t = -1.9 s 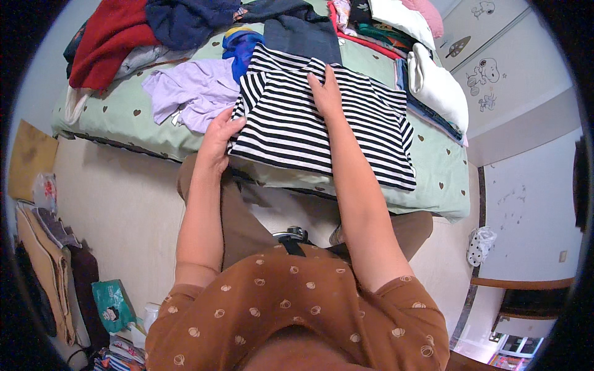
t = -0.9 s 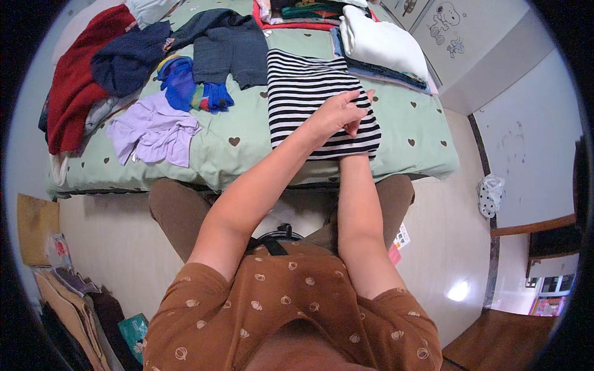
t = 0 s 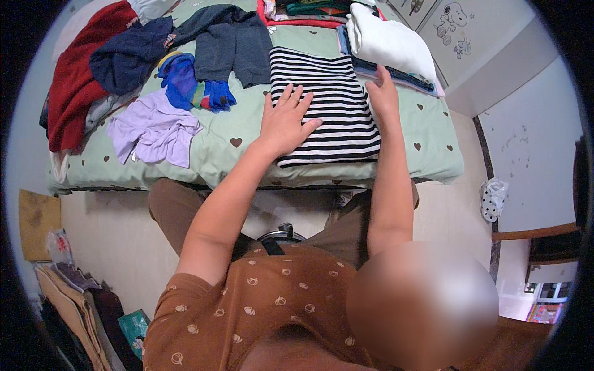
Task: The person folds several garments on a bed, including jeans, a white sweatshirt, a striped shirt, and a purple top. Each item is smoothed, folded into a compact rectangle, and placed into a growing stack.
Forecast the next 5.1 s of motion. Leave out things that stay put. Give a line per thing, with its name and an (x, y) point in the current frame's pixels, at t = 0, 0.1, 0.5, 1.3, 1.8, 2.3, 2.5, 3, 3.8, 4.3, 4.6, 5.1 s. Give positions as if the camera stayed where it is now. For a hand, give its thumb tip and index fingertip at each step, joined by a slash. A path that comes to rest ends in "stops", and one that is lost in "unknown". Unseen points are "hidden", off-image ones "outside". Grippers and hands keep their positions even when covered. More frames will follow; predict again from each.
black and white striped shirt: (325, 108) (323, 108) (320, 108) (320, 111) (320, 110) (315, 131) (324, 134) (345, 141) (391, 29) (389, 34) (386, 37) (384, 35)
left hand: (317, 121)/(308, 92) (316, 121)/(306, 92) (314, 121)/(304, 94) (298, 111)/(292, 88) (287, 112)/(283, 99) (307, 160)/(299, 137) (272, 128)/(278, 123) (290, 97)/(295, 107) (346, 7)/(342, 5) (352, 38)/(337, 29) (354, 42)/(338, 31) (340, 73)/(325, 57)
right hand: (368, 83)/(378, 66) (348, 81)/(355, 59) (311, 83)/(323, 67) (353, 126)/(367, 110) (345, 175)/(344, 168) (339, 165)/(341, 150) (365, 173)/(367, 154) (399, 158)/(392, 145) (433, 48)/(441, 42) (397, 52)/(404, 43) (399, 59)/(407, 47) (388, 85)/(412, 75)

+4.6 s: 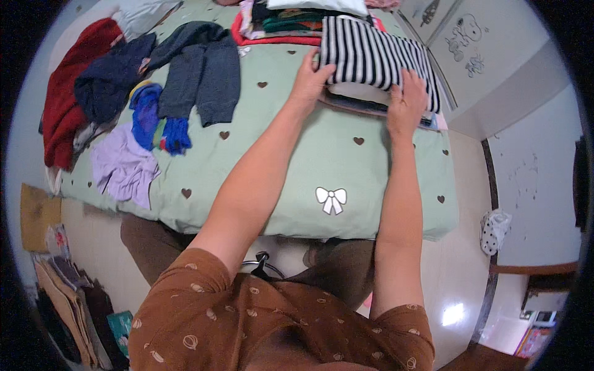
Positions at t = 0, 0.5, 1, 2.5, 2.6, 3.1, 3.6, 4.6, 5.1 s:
light purple printed top: (124, 168) (124, 168) (124, 168) (186, 153) (196, 152) (192, 159) (187, 172) (204, 181) (262, 229)
left hand: (336, 65)/(322, 49) (317, 103)/(301, 83) (219, 162)/(211, 143) (175, 179)/(162, 158) (172, 173)/(165, 157) (172, 161)/(167, 157) (186, 195)/(178, 191) (197, 226)/(198, 214) (257, 292)/(258, 278)
right hand: (393, 85)/(404, 70) (379, 116)/(409, 104) (290, 141)/(295, 124) (318, 131)/(317, 120) (337, 135)/(334, 125) (302, 152)/(311, 121) (272, 177)/(267, 168) (305, 185)/(300, 164) (391, 171)/(388, 133)

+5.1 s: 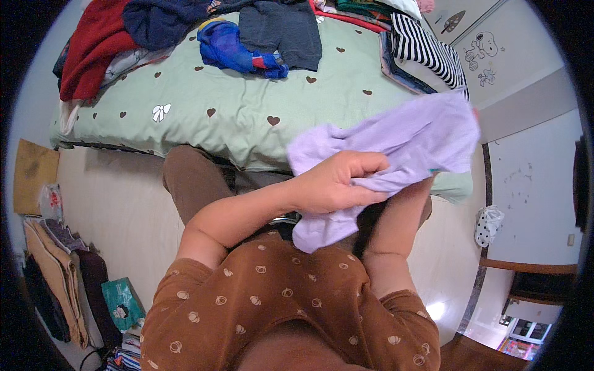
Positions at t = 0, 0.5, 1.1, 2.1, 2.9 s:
light purple printed top: (381, 148) (323, 115) (317, 109) (297, 106) (304, 107)
left hand: (381, 199)/(381, 187) (293, 110)/(293, 94) (258, 100)/(264, 93) (226, 95)/(231, 89) (224, 95)/(229, 89)
right hand: (454, 128)/(450, 105) (320, 28)/(322, 15) (343, 84)/(351, 72) (349, 59)/(340, 59) (374, 94)/(367, 92)

